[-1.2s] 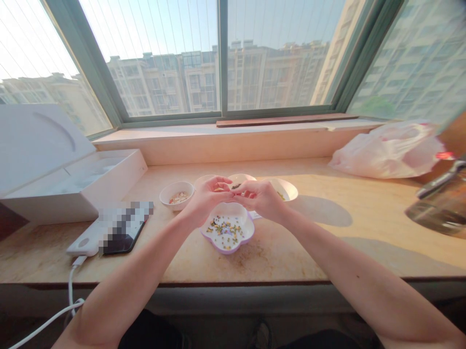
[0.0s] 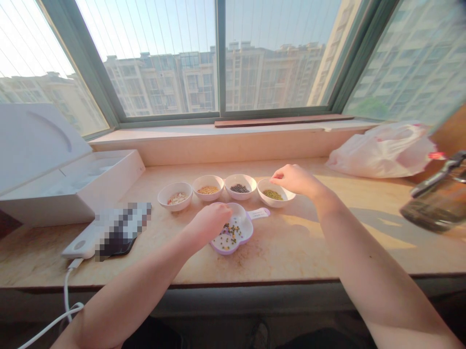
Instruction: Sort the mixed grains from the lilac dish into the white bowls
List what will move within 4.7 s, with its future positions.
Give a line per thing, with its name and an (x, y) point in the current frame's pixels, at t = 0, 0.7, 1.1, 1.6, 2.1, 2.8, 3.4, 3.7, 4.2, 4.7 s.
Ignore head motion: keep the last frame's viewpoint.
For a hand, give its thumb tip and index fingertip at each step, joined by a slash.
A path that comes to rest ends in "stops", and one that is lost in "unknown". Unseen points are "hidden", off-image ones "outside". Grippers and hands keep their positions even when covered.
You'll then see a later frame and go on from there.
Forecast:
pinch of green mung beans: hidden hidden (230, 190) (230, 194) (246, 177) (269, 179) (269, 182) hidden hidden hidden
pinch of green mung beans: hidden hidden hidden hidden hidden hidden hidden (221, 220) (233, 205) (232, 193)
left hand: (221, 218)/(226, 227) (218, 214)/(231, 218) (232, 194)/(231, 182) (235, 195)/(230, 183) (214, 211)/(215, 221) (210, 223)/(210, 230) (217, 224)/(213, 230) (215, 223)/(214, 228) (227, 208)/(228, 213) (227, 198)/(228, 198)
right hand: (272, 182)/(273, 186) (270, 181)/(270, 184) (253, 175)/(250, 177) (230, 197)/(227, 196) (246, 178)/(248, 185) (268, 180)/(270, 183) (270, 185)/(271, 188) (264, 181)/(265, 184) (232, 210)/(233, 216) (231, 197)/(234, 199)

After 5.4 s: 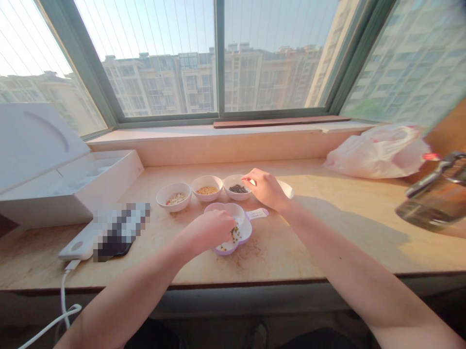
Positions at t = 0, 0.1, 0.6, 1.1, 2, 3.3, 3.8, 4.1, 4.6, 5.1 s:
pinch of green mung beans: hidden hidden hidden (233, 209) (233, 200) (265, 180) hidden hidden hidden hidden
pinch of green mung beans: hidden hidden hidden hidden hidden hidden (236, 201) (237, 201) (235, 192) (238, 188)
left hand: (226, 231)/(223, 237) (226, 228)/(225, 236) (228, 223)/(226, 232) (230, 211)/(230, 215) (228, 208)/(235, 206) (234, 223)/(232, 232) (233, 201)/(235, 204) (235, 200)/(236, 203) (226, 206)/(233, 202) (223, 227)/(224, 236)
right hand: (245, 181)/(241, 184) (245, 182)/(240, 182) (247, 180)/(244, 180) (244, 183)/(241, 183) (245, 183)/(245, 186) (268, 182)/(264, 184) (250, 184)/(247, 186) (235, 205)/(235, 209) (234, 195)/(236, 196) (239, 190)/(240, 192)

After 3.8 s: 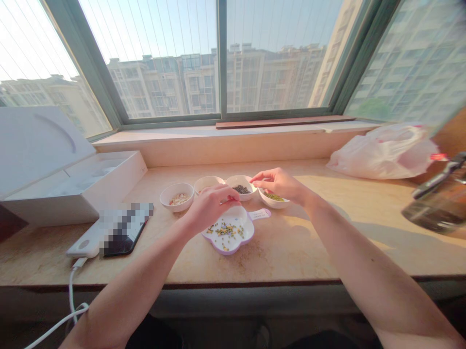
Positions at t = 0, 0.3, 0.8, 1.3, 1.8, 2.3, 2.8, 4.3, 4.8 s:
pinch of green mung beans: (239, 202) (240, 202) (238, 192) (241, 188) (241, 187) (265, 177) (265, 176) hidden hidden
pinch of green mung beans: hidden hidden hidden hidden hidden (240, 211) (236, 196) (245, 183) (245, 185)
left hand: (236, 201)/(238, 205) (238, 201)/(239, 204) (229, 207)/(236, 203) (225, 227)/(227, 236) (229, 224)/(229, 233) (235, 214)/(238, 220) (239, 195)/(235, 194) unknown
right hand: (252, 185)/(249, 187) (238, 206)/(237, 210) (236, 196)/(239, 196) (241, 190)/(242, 192) (242, 189)/(243, 191) (266, 178)/(268, 182) (267, 177)/(265, 182) (244, 181)/(244, 190) (243, 187)/(243, 189)

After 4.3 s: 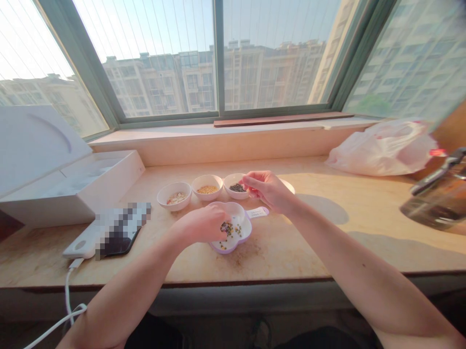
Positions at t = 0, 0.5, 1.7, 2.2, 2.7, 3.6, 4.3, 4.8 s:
pinch of green mung beans: hidden hidden (235, 194) (232, 199) (238, 187) (245, 180) (271, 180) hidden
pinch of green mung beans: hidden hidden hidden hidden hidden hidden (228, 217) (232, 193)
right hand: (241, 179)/(241, 188) (241, 185)/(241, 188) (256, 178)/(257, 182) (231, 203)/(239, 209) (236, 189)/(239, 189) (244, 181)/(247, 182) (272, 183)/(272, 188) (236, 193)/(234, 188)

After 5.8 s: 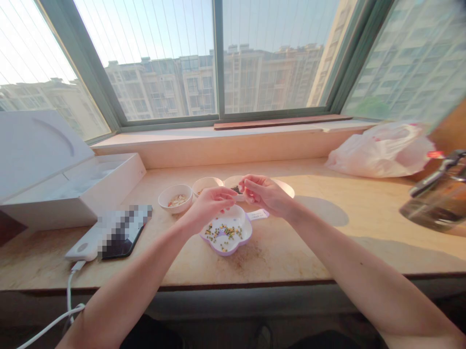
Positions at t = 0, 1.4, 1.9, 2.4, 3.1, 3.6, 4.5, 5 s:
pinch of green mung beans: (234, 199) (235, 198) (241, 188) (248, 180) (270, 183) hidden hidden hidden
pinch of green mung beans: hidden hidden hidden hidden (236, 222) (237, 201) (237, 192) (254, 178)
left hand: (237, 203)/(238, 200) (232, 199)/(240, 197) (230, 232)/(234, 230) (225, 229)/(227, 239) (225, 225)/(233, 231) (237, 206)/(239, 202) (236, 199)/(233, 194) (236, 198)/(233, 196)
right hand: (243, 182)/(238, 188) (233, 201)/(236, 207) (239, 189)/(243, 188) (247, 179)/(252, 180) (271, 184)/(273, 189) (246, 185)/(245, 188) (236, 189)/(237, 194) (255, 171)/(252, 180)

